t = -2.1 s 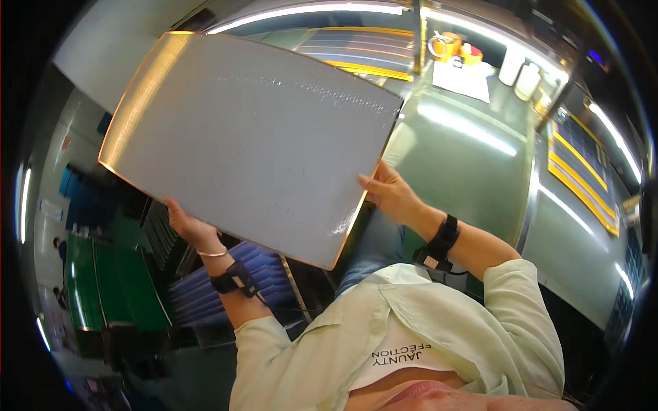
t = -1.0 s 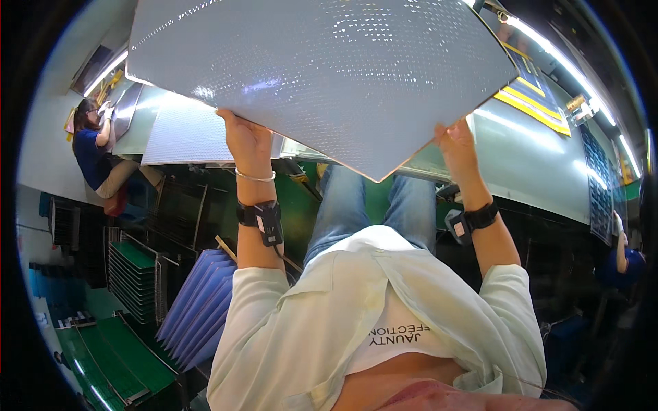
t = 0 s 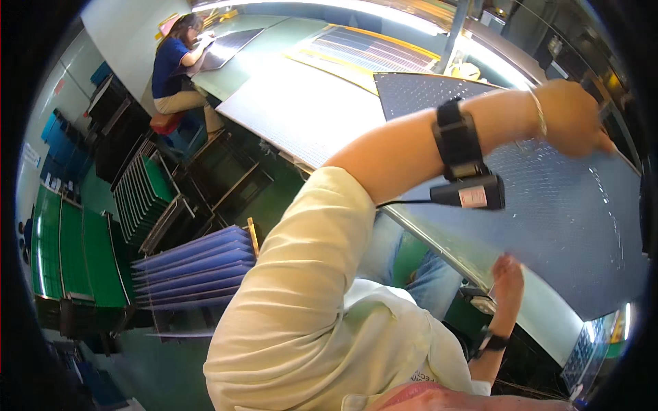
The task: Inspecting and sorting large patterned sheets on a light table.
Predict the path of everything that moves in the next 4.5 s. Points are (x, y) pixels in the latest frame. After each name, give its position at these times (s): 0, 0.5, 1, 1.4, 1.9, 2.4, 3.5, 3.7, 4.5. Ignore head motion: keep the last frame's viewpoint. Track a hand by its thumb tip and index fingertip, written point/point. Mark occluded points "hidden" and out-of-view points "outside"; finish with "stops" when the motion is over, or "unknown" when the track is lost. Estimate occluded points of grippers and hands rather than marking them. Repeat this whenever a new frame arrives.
large gray copper-edged panel: (535, 195) (462, 211) (448, 228) stops
large gray copper-edged panel: (308, 108) (308, 108) (308, 108) (287, 102) (307, 107) (288, 128) (298, 140) (295, 140) (296, 120)
clear film with dark banded grid: hidden hidden hidden hidden (306, 107) (289, 128) (290, 108) (295, 97) (374, 126)
clear film with fine dotted pattern: (308, 108) (308, 108) (308, 108) (287, 101) hidden hidden hidden hidden hidden
left hand: (602, 155)/(583, 138) (465, 281)/(476, 259) (382, 260)/(377, 258) (292, 167)/(298, 174) (273, 139)/(287, 133) (257, 152)/(271, 144) (264, 146)/(276, 150) (269, 149)/(268, 152) (273, 147)/(272, 161)
right hand: (519, 264)/(510, 259) (429, 312)/(426, 308) (353, 187)/(350, 160) (330, 152)/(322, 144) (432, 74)/(429, 73) (315, 206)/(313, 185) (336, 133)/(333, 136) (338, 80)/(335, 77) (445, 108)/(451, 109)

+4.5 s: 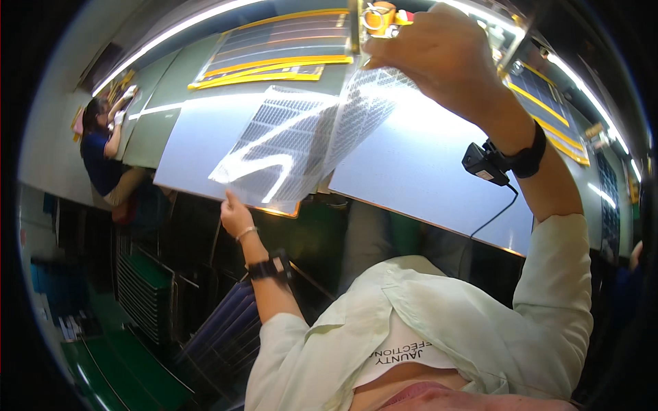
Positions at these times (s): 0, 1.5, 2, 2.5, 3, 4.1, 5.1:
large gray copper-edged panel: (236, 149) (249, 142) stops
clear film with dark banded grid: (314, 134) (468, 180) (445, 175) (442, 173) (450, 175) (441, 174) (444, 183)
left hand: (229, 189)/(235, 201) (310, 178)/(305, 171) (333, 201)/(331, 194) (337, 199)/(330, 176) (341, 171)/(342, 152) (359, 107)/(352, 92) unknown
right hand: (386, 70)/(395, 68) (525, 254)/(525, 257) (537, 248)/(537, 250) (541, 248)/(546, 245) (524, 159)/(523, 145) (530, 163)/(529, 145) (537, 190)/(535, 172)

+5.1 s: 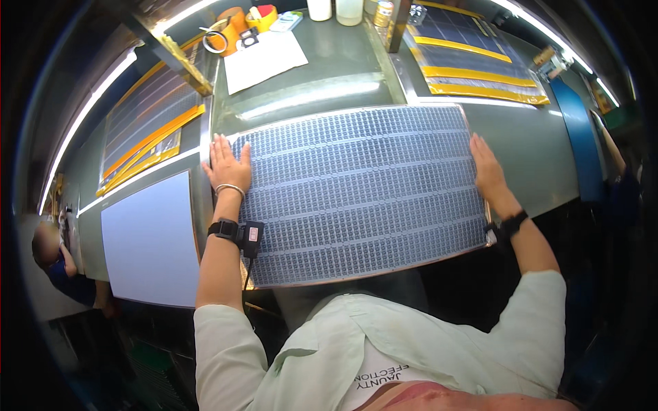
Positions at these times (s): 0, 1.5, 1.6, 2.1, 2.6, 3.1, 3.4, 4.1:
large gray copper-edged panel: (360, 193) (342, 176) (338, 179) outside stops
large gray copper-edged panel: (149, 245) (147, 256) (149, 258) (120, 242) (151, 316) (153, 307) (154, 301) (123, 338)
clear film with fine dotted pattern: hidden hidden hidden hidden (151, 308) (154, 296) (142, 301) (119, 334)
right hand: (481, 162)/(474, 141) (390, 86)/(380, 73) (387, 90)/(377, 78) (153, 126)/(153, 123) (207, 299)/(191, 306) (242, 303)/(227, 300) (170, 275)/(176, 277) (161, 323)/(151, 322)

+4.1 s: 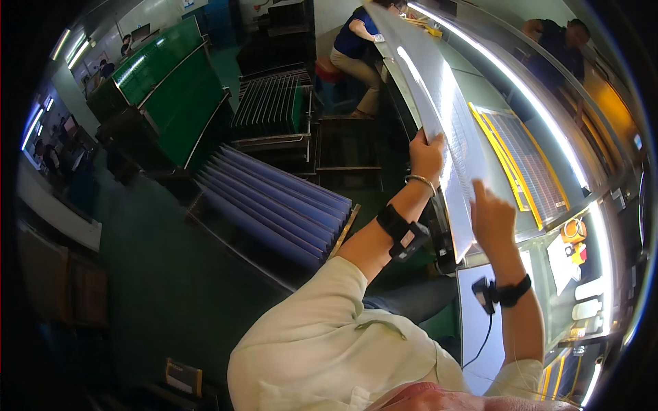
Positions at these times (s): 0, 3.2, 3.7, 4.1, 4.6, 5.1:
large gray copper-edged panel: (437, 128) (227, 252) (245, 247) (262, 250) hidden hidden
clear film with fine dotted pattern: (461, 139) hidden hidden hidden (476, 351) (463, 341)
left hand: (440, 137)/(439, 126) (183, 222)/(178, 225) (202, 209)/(180, 218) (438, 172)/(466, 202) (459, 257)/(454, 259) (444, 253)/(449, 241)

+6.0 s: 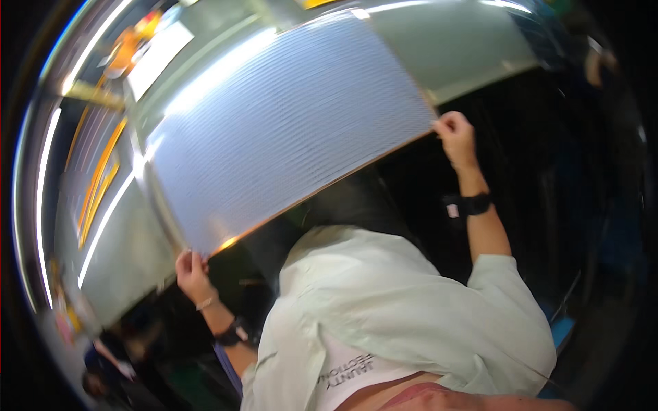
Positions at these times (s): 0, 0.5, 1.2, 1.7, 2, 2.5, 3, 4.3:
left hand: (195, 249)/(190, 245) (208, 257)/(200, 253) (195, 237)/(185, 220) (171, 149)/(156, 144) (165, 149)/(155, 140) unknown
right hand: (439, 123)/(444, 125) (453, 115)/(455, 118) (382, 57)/(373, 41) (366, 26)/(362, 19) (368, 24)/(361, 17) (410, 76)/(403, 51) (447, 117)/(431, 122) unknown

